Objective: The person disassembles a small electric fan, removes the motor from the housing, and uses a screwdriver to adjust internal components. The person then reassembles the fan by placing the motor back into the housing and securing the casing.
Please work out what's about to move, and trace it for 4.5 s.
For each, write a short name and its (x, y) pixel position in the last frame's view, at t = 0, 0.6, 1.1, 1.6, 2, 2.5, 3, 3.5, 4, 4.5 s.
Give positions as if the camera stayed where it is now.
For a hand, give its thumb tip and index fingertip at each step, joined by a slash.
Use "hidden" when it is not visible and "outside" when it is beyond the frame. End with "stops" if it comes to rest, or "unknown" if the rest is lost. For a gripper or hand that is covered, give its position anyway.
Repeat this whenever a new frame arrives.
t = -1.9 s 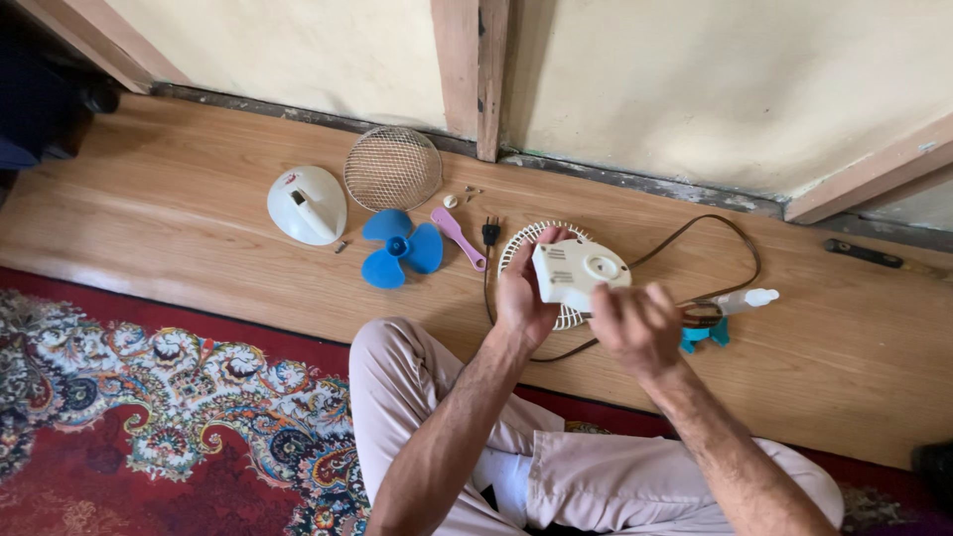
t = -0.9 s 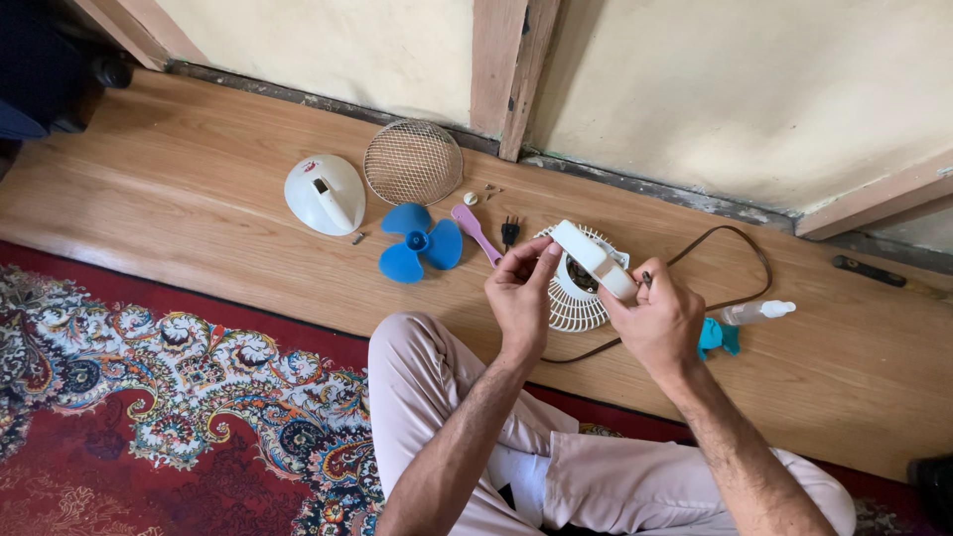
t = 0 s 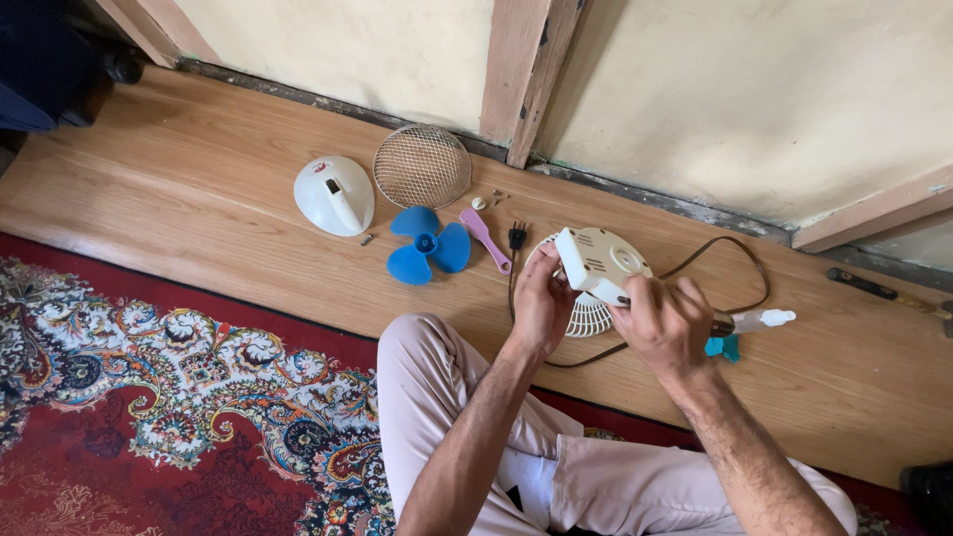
white plastic motor cover: (600, 264) (596, 268) (584, 264) (576, 241) (564, 235) (553, 205) (566, 186) (571, 198) (582, 200) (606, 236)
screwdriver with patterned handle: (718, 323) (710, 320) (693, 316) (680, 297) (664, 287) (646, 258) (659, 241) (664, 247) (630, 191) (669, 303)
left hand: (551, 253)/(564, 246) (549, 252)/(559, 266) (545, 246)/(543, 268) (536, 231)/(536, 250) (534, 234)/(521, 253) (521, 208)/(527, 216) (510, 194)/(506, 205) (521, 208)/(517, 200) (531, 196)/(528, 190) (582, 248)/(585, 244)
right hand: (614, 286)/(633, 292) (608, 291)/(625, 288) (600, 279)/(615, 281) (589, 261)/(607, 265) (582, 251)/(597, 250) (569, 225)/(585, 220) (581, 206)/(598, 199) (586, 219)/(602, 204) (600, 207)/(622, 210) (621, 235)/(640, 249)

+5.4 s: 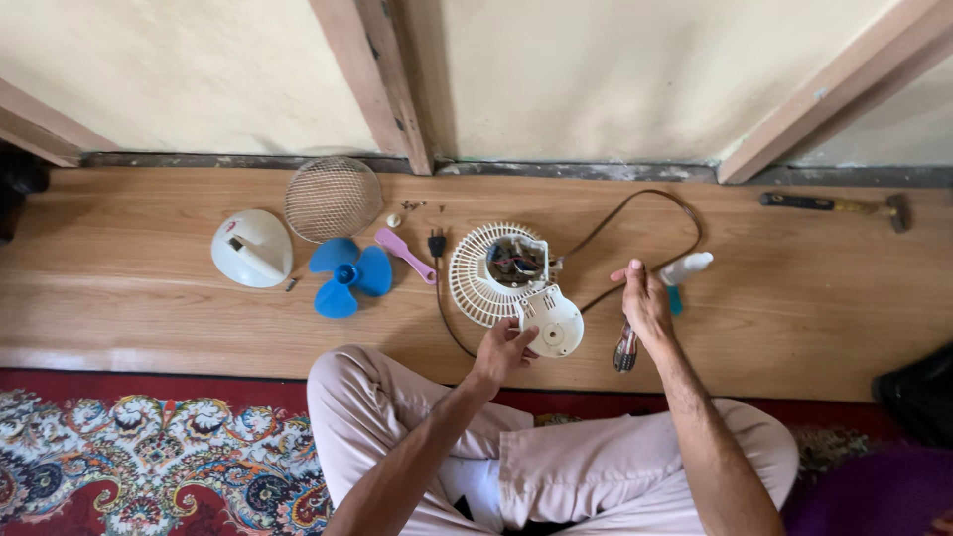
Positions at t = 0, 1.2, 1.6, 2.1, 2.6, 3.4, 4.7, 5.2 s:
white plastic motor cover: (552, 322) (602, 332) (610, 334) stops
screwdriver with patterned handle: (627, 342) (637, 337) (630, 334) (619, 299) (603, 276) (554, 256) (546, 250) (538, 245)
left hand: (534, 327)/(528, 327) (599, 344)/(589, 334) (608, 334)/(583, 327) (607, 323)/(607, 324) (559, 301)/(556, 287) (492, 272)/(486, 255) (521, 297)/(486, 255) (519, 306)/(501, 256)
right hand: (635, 262)/(615, 281) (658, 256)/(628, 278) (661, 254)/(627, 273) (632, 263)/(615, 267) (597, 284)/(587, 275) (544, 267)/(544, 267) (550, 256)/(551, 244) (542, 250)/(543, 244)

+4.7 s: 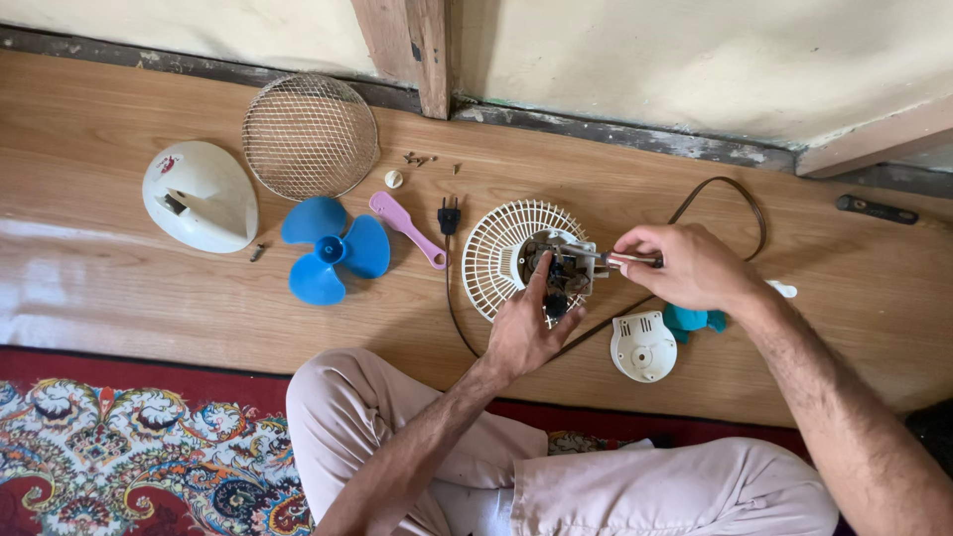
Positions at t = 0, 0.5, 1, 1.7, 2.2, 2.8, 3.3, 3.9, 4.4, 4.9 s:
screwdriver with patterned handle: (618, 259) (607, 251) (601, 246) (600, 245) (562, 249) (565, 238) (574, 226) hidden hidden hidden
left hand: (579, 314)/(538, 251) (572, 322)/(555, 255) (576, 326)/(553, 263) (572, 324)/(554, 265) (571, 315)/(553, 263) (566, 306)/(536, 250) (542, 259)/(545, 235) (548, 257)/(552, 246) (549, 257)/(549, 241) (551, 255)/(540, 241)
right hand: (625, 270)/(623, 251) (614, 260)/(611, 248) (605, 258)/(604, 248) (606, 232)/(618, 253) (602, 250)/(606, 252) (563, 234)/(580, 190) (566, 238)/(564, 201) (567, 233)/(554, 193) (553, 220)/(560, 190) (548, 233)/(577, 192)

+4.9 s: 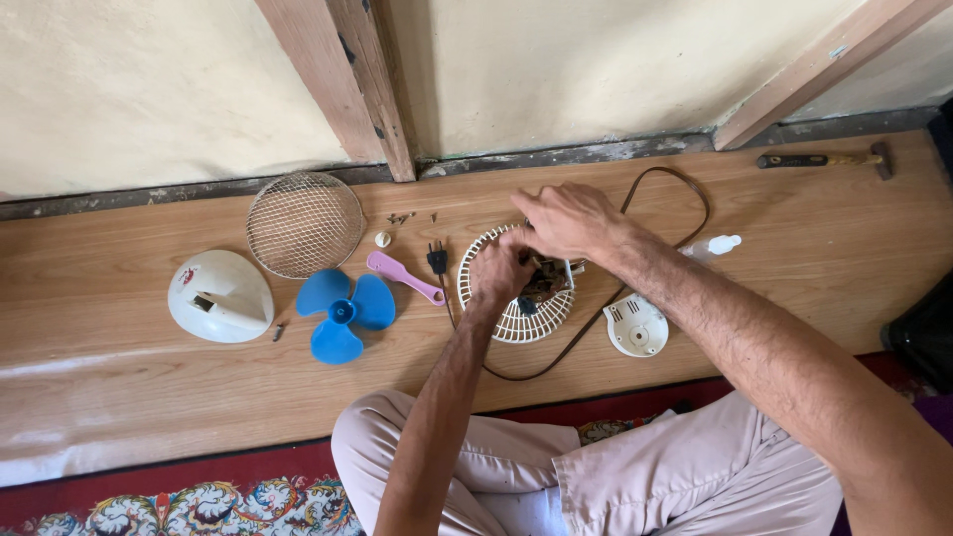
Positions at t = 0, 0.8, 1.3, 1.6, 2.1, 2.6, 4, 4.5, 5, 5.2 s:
screwdriver with patterned handle: hidden (535, 225) (546, 231) (542, 233) (540, 231) (536, 232) (604, 215) (617, 211) (600, 218) (588, 231)
left hand: (531, 267)/(518, 259) (526, 270)/(521, 254) (516, 262)/(524, 254) (517, 262)/(525, 251) (515, 263)/(519, 252) (516, 261)/(520, 252) (516, 247)/(516, 240) (503, 228)/(498, 222) (445, 242)/(446, 246) (434, 254)/(439, 258)
right hand: (519, 244)/(535, 204) (531, 234)/(524, 203) (544, 241)/(521, 218) (537, 240)/(519, 209) (536, 239)/(521, 211) (533, 240)/(530, 205) (613, 218)/(620, 190) (649, 211)/(657, 190) (640, 216)/(637, 198) (621, 227)/(617, 212)

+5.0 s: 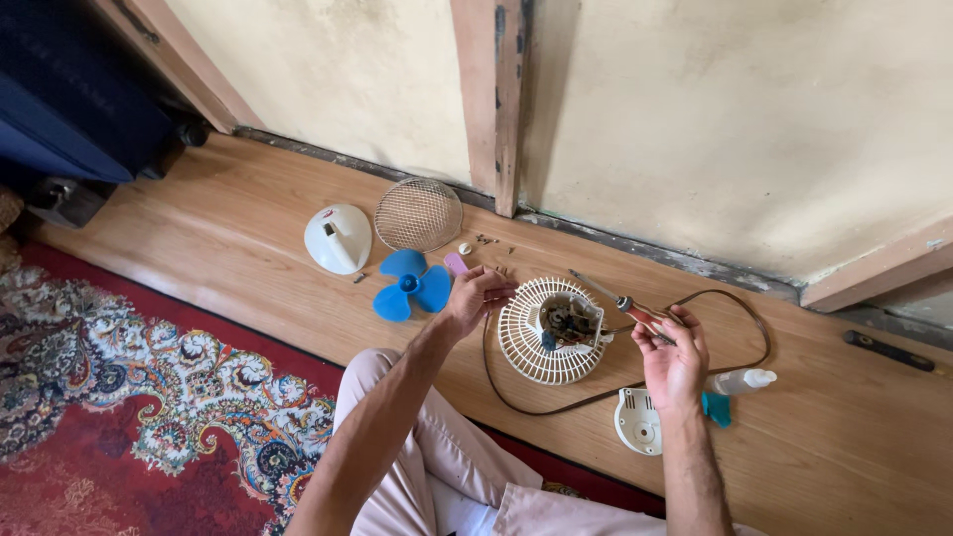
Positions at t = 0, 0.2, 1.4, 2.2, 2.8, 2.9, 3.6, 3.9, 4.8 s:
screwdriver with patterned handle: (634, 310) (623, 319) (610, 276) (637, 304) (651, 348) (652, 351) (605, 343) (600, 339) (565, 334)
left hand: (500, 275)/(500, 278) (490, 283)/(492, 288) (539, 269)/(541, 267) (558, 329)/(560, 307) (557, 341)/(566, 321) (557, 325)/(567, 313) (555, 326)/(553, 301) (553, 327)/(551, 303) (551, 332)/(549, 308)
right hand: (670, 323)/(676, 308) (653, 328)/(656, 315) (640, 284)/(646, 276) (671, 311)/(679, 302) (688, 357)/(695, 348) (687, 358)/(695, 351) (612, 337)/(627, 329) (607, 332)/(622, 326) (561, 315)/(592, 337)

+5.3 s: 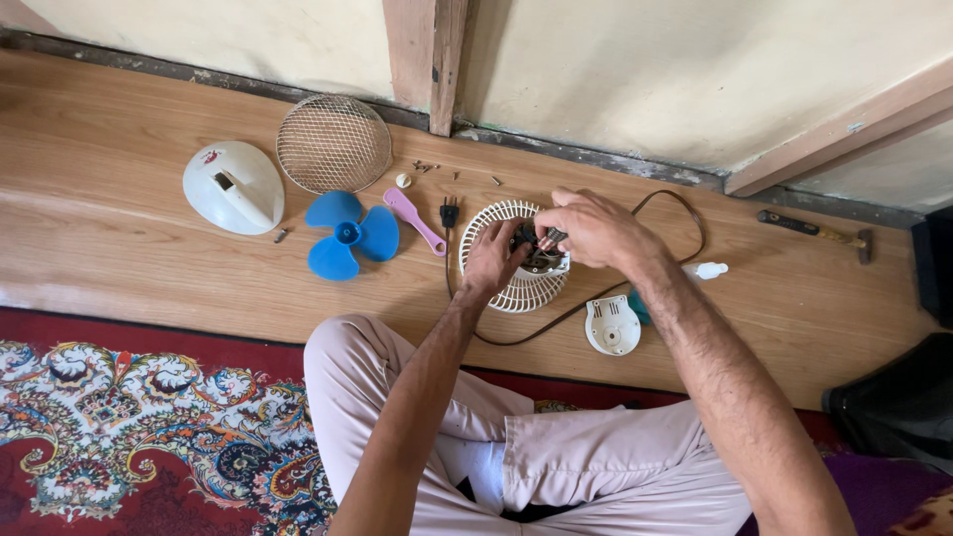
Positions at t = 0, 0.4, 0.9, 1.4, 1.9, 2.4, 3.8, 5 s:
left hand: (528, 249)/(519, 224) (534, 258)/(523, 222) (534, 260)/(523, 223) (532, 260)/(524, 222) (531, 259)/(519, 221) (531, 259)/(522, 223) (533, 253)/(519, 219) (532, 266)/(529, 256)
right hand: (560, 256)/(547, 241) (563, 241)/(568, 229) (550, 230)/(585, 250) (558, 259)/(553, 248) (540, 254)/(525, 226) (544, 244)/(541, 214) (574, 238)/(530, 220) (553, 245)/(538, 199)

